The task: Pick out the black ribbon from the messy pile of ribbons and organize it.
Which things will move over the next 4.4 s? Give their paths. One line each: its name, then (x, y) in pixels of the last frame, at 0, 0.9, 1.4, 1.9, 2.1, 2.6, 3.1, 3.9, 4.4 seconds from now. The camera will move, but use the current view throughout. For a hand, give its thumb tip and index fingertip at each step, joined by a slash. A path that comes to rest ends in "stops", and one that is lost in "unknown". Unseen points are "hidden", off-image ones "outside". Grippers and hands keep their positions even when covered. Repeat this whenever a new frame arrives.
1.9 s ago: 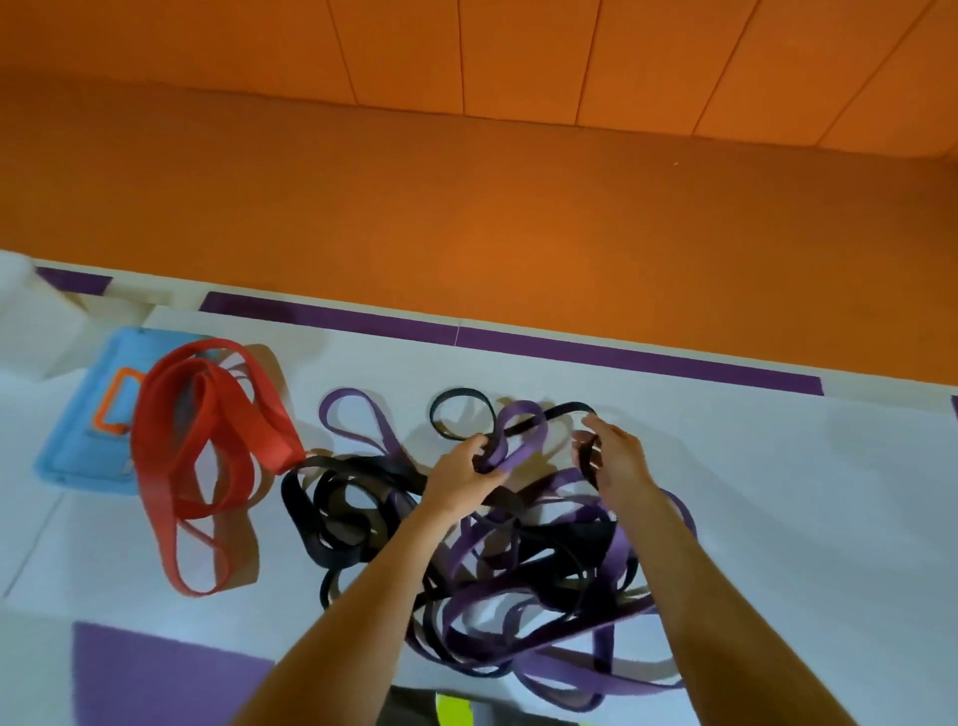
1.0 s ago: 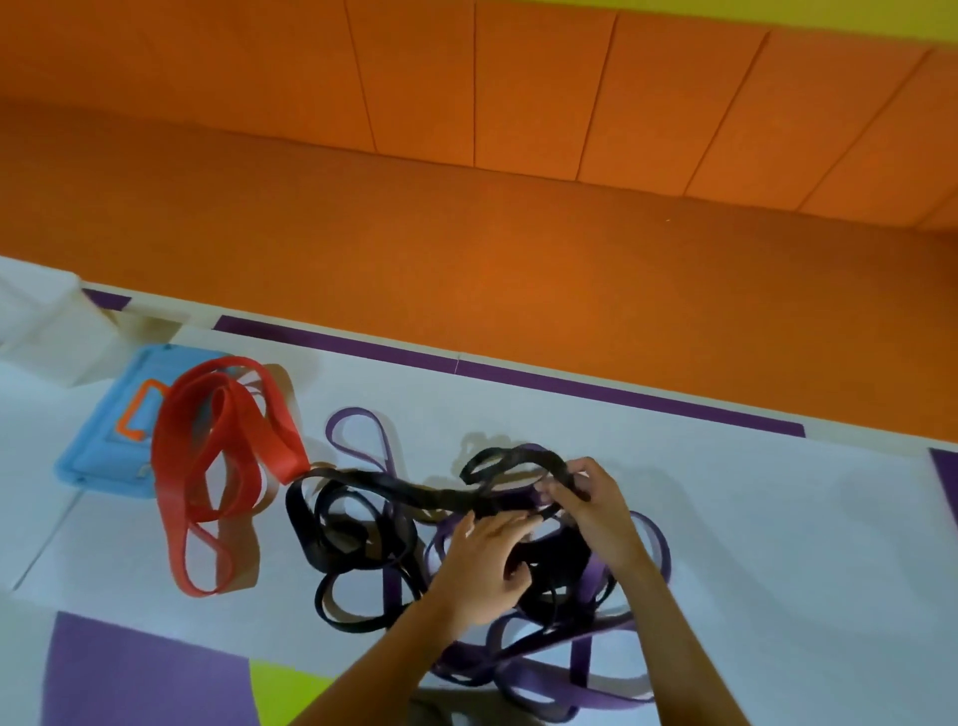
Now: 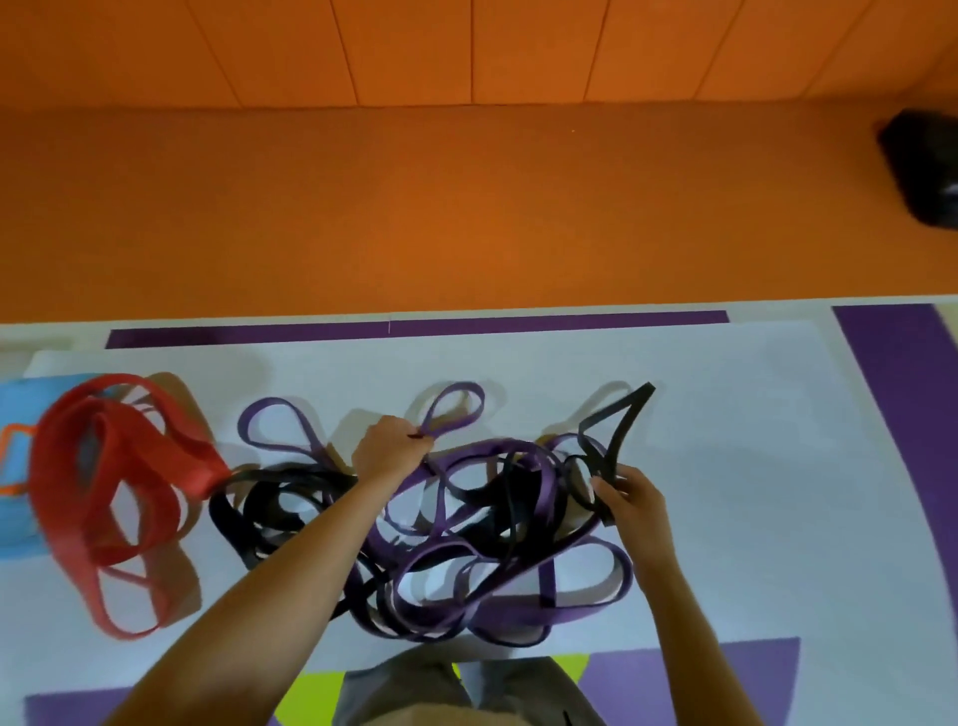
thin black ribbon: (524, 501) (509, 507) (501, 501) (506, 506) (507, 502) (534, 495) (540, 496) (529, 508) (429, 491)
purple ribbon: (457, 524) (459, 521) (442, 531) (450, 522) (458, 486) (459, 456) (459, 456) (471, 460) (495, 477)
left hand: (427, 444)/(419, 459) (457, 506)/(439, 497) (418, 510)/(378, 455) (373, 409)/(368, 431) (375, 371)/(367, 361) (508, 497)/(514, 466) (512, 508)/(506, 471) (520, 519)/(504, 476) (420, 461)/(414, 461)
right hand: (596, 483)/(596, 478) (601, 491)/(606, 489) (616, 529)/(619, 526) (632, 546)/(631, 540) (638, 534)/(637, 525) (625, 521)/(619, 515) (627, 503)/(648, 499) (549, 493)/(560, 469) (592, 486)/(605, 465)

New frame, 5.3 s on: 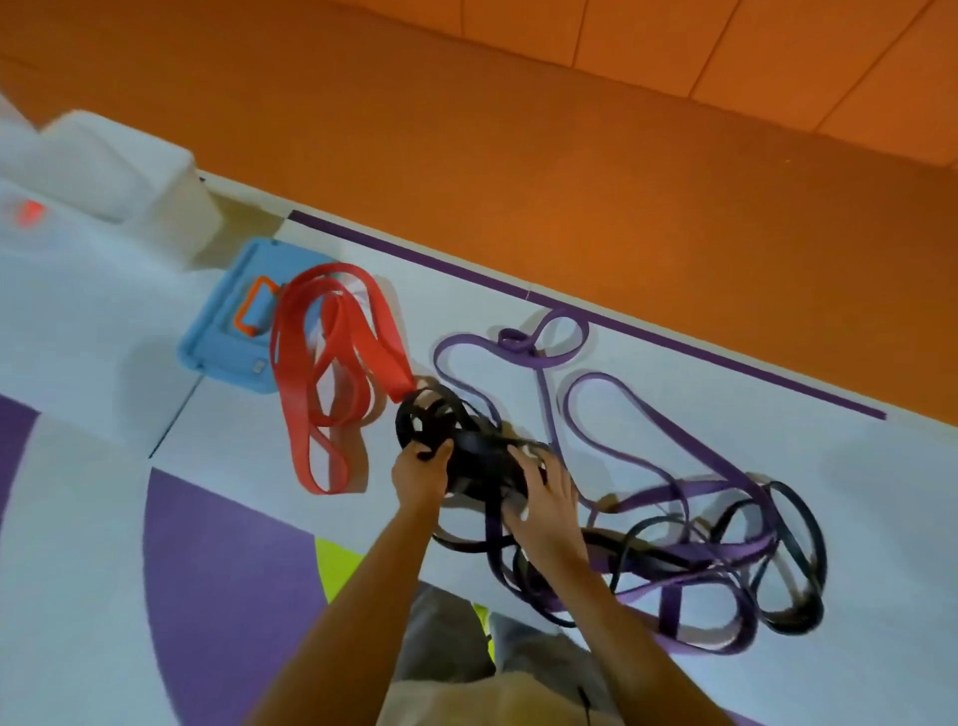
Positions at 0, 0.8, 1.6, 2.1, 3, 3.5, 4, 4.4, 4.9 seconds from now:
wide black ribbon: (464, 449) (458, 434) (646, 488) (775, 518) (876, 577) (916, 606) stops
thin black ribbon: (651, 557) (651, 557) (651, 557) (573, 534) (619, 542) (653, 549) (648, 562) (654, 557) (617, 545)
purple ribbon: (621, 457) (621, 457) (621, 457) (621, 457) (621, 457) (621, 457) (621, 457) (639, 490) (609, 460)
left hand: (445, 443)/(439, 455) (473, 456)/(482, 432) (431, 507)/(442, 486) (538, 468)/(547, 460) (631, 563)/(626, 517) (654, 582)/(662, 563) (660, 598)/(659, 569) (659, 586)/(649, 569) (634, 488)/(624, 504)
right hand: (507, 499)/(514, 448) (452, 495)/(496, 413) (637, 488)/(673, 473) (755, 533)/(788, 524) (880, 595)/(910, 568) (845, 583)/(848, 554) (751, 566)/(741, 594) (754, 565)/(734, 567) (718, 558)/(721, 554)

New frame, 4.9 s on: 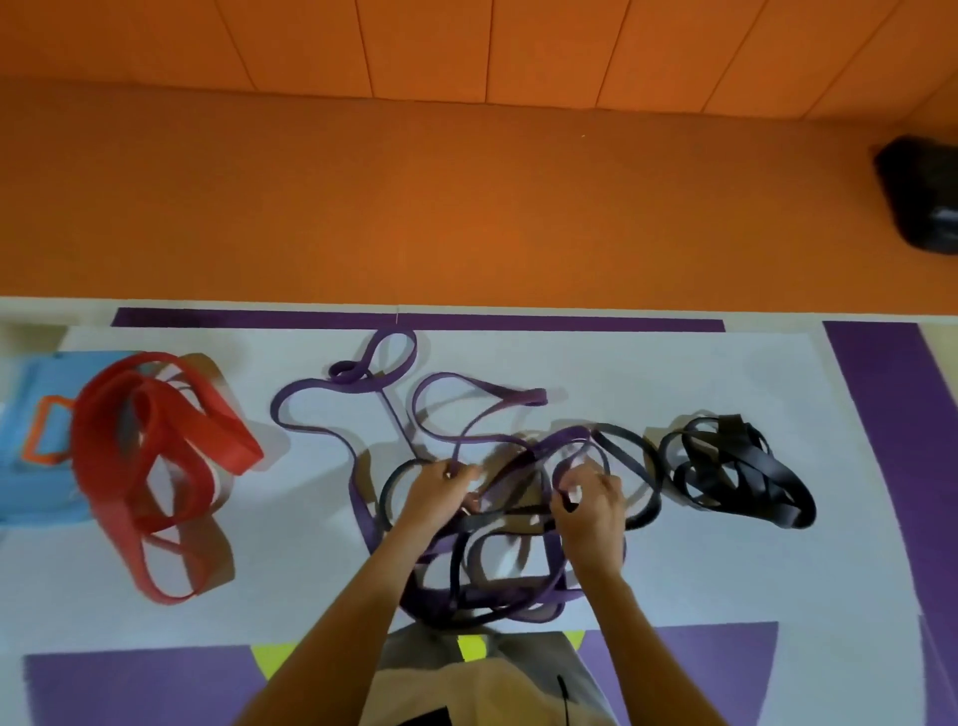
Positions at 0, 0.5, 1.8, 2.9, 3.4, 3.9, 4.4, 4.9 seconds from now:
thin black ribbon: (501, 521) (485, 509) (478, 486) (455, 470) (431, 487) (467, 482) (486, 484) (534, 476)
purple ribbon: (449, 449) (460, 442) (426, 432) (379, 429) (379, 429) (392, 468) (395, 459) (410, 465)
left hand: (476, 466)/(475, 484) (504, 476)/(496, 478) (411, 491)/(387, 485) (413, 505)/(401, 509) (422, 458)/(401, 475) (445, 504)/(438, 512) (435, 495)/(439, 491) (366, 473)/(358, 487)
right hand: (565, 498)/(562, 494) (498, 521)/(500, 515) (510, 456)/(507, 456) (501, 465)/(471, 451) (415, 500)/(418, 479) (451, 465)/(454, 455) (495, 458)/(488, 446) (574, 431)/(577, 416)

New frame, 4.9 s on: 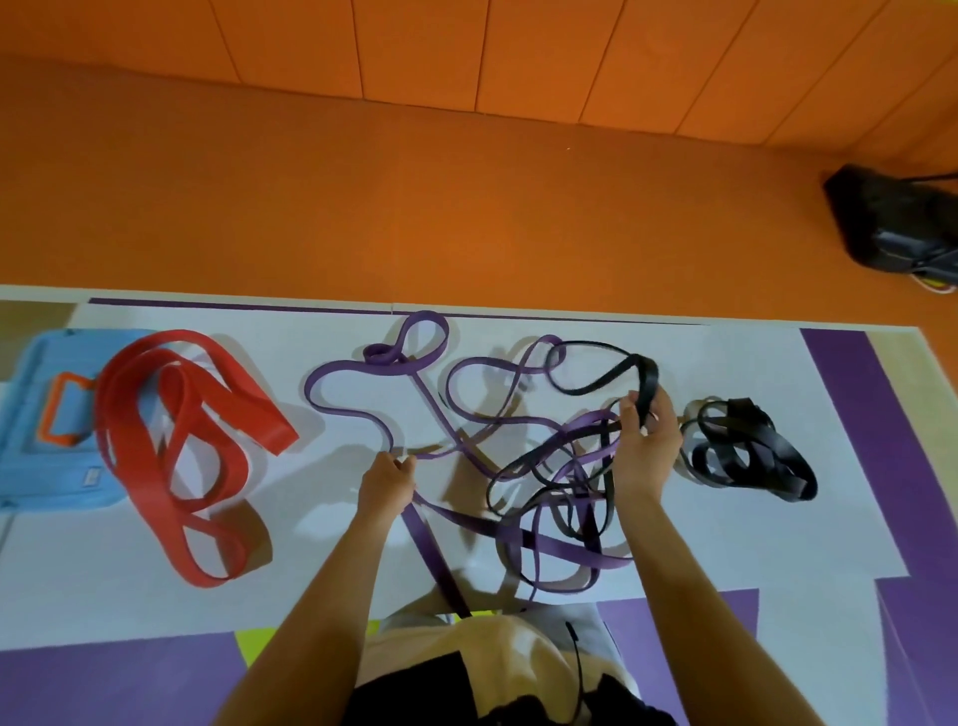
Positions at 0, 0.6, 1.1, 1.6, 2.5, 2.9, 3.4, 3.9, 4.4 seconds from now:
wide black ribbon: (747, 448) (747, 448) (747, 448) (747, 448) (747, 448) (747, 448) (748, 445) (722, 455) (702, 451)
thin black ribbon: (587, 449) (563, 449) (590, 439) (633, 444) (675, 403) (664, 424) (683, 429) (678, 423) (692, 405)
purple ribbon: (457, 446) (459, 447) (467, 435) (479, 443) (508, 449) (502, 449) (515, 439) stops
left hand: (412, 455)/(401, 470) (433, 465)/(420, 475) (466, 441)/(452, 422) (577, 516)/(581, 468) (599, 512)/(571, 495) (551, 482)/(541, 473) (611, 474)/(604, 447) (718, 443)/(642, 413) (710, 463)/(703, 417)
right hand: (630, 403)/(631, 390) (530, 502)/(554, 454) (608, 461)/(612, 445) (635, 484)/(647, 467) (697, 442)/(710, 414) (686, 472)/(700, 431) (700, 460)/(738, 405) (765, 445)/(793, 424) (723, 439)/(744, 400)

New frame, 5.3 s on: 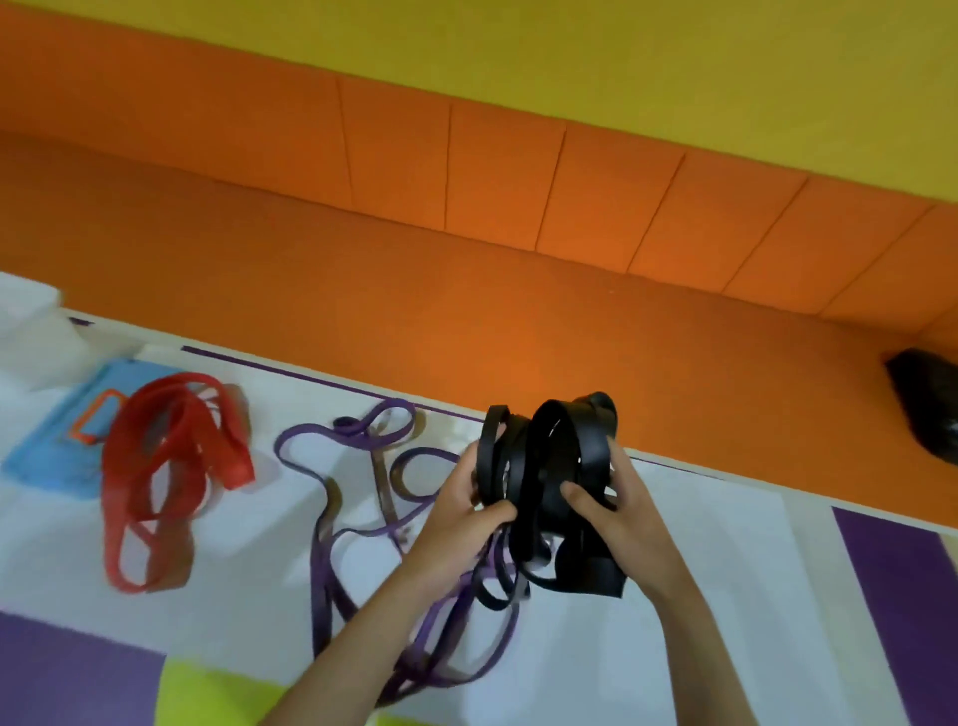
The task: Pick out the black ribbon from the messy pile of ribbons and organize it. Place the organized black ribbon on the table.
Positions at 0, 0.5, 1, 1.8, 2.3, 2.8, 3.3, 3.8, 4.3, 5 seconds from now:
wide black ribbon: (575, 486) (174, 471) outside outside outside outside outside outside outside outside
thin black ribbon: (503, 479) outside outside outside outside outside outside outside outside outside
left hand: (518, 507)/(516, 434) (10, 551)/outside outside outside outside outside outside outside outside outside
right hand: (564, 482)/(577, 427) (87, 490)/(74, 419) outside outside outside outside outside outside outside outside

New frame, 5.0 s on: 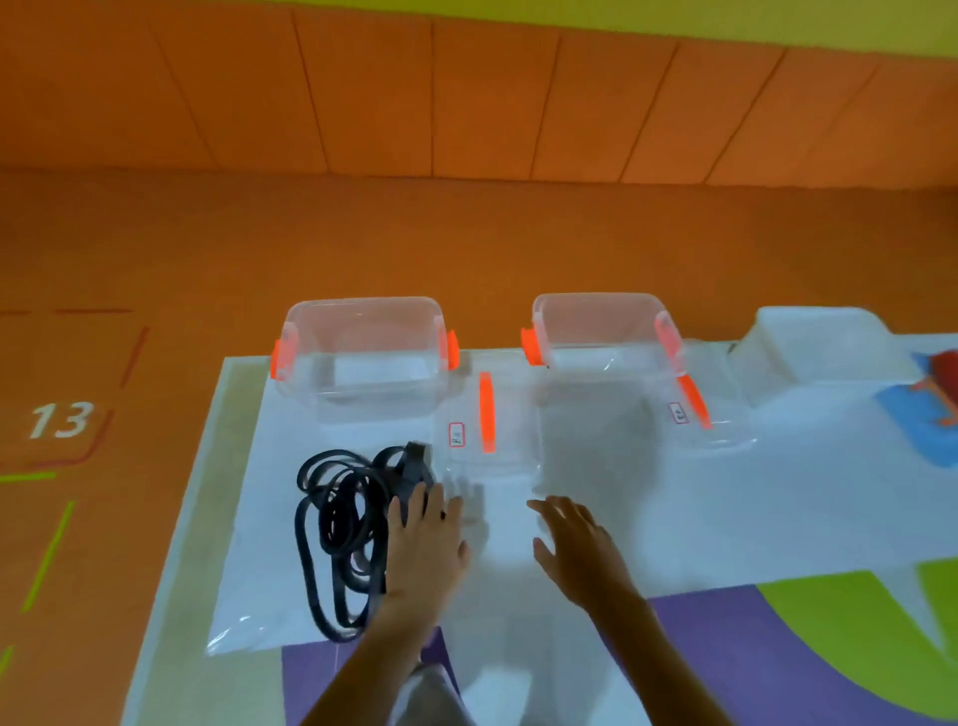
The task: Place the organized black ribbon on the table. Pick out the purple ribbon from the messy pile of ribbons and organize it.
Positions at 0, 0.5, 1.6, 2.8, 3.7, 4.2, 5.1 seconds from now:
left hand: (465, 528)/(457, 483) (846, 650)/(842, 598) outside outside outside outside outside
right hand: (536, 536)/(532, 497) (937, 701)/(924, 653) outside outside outside outside outside

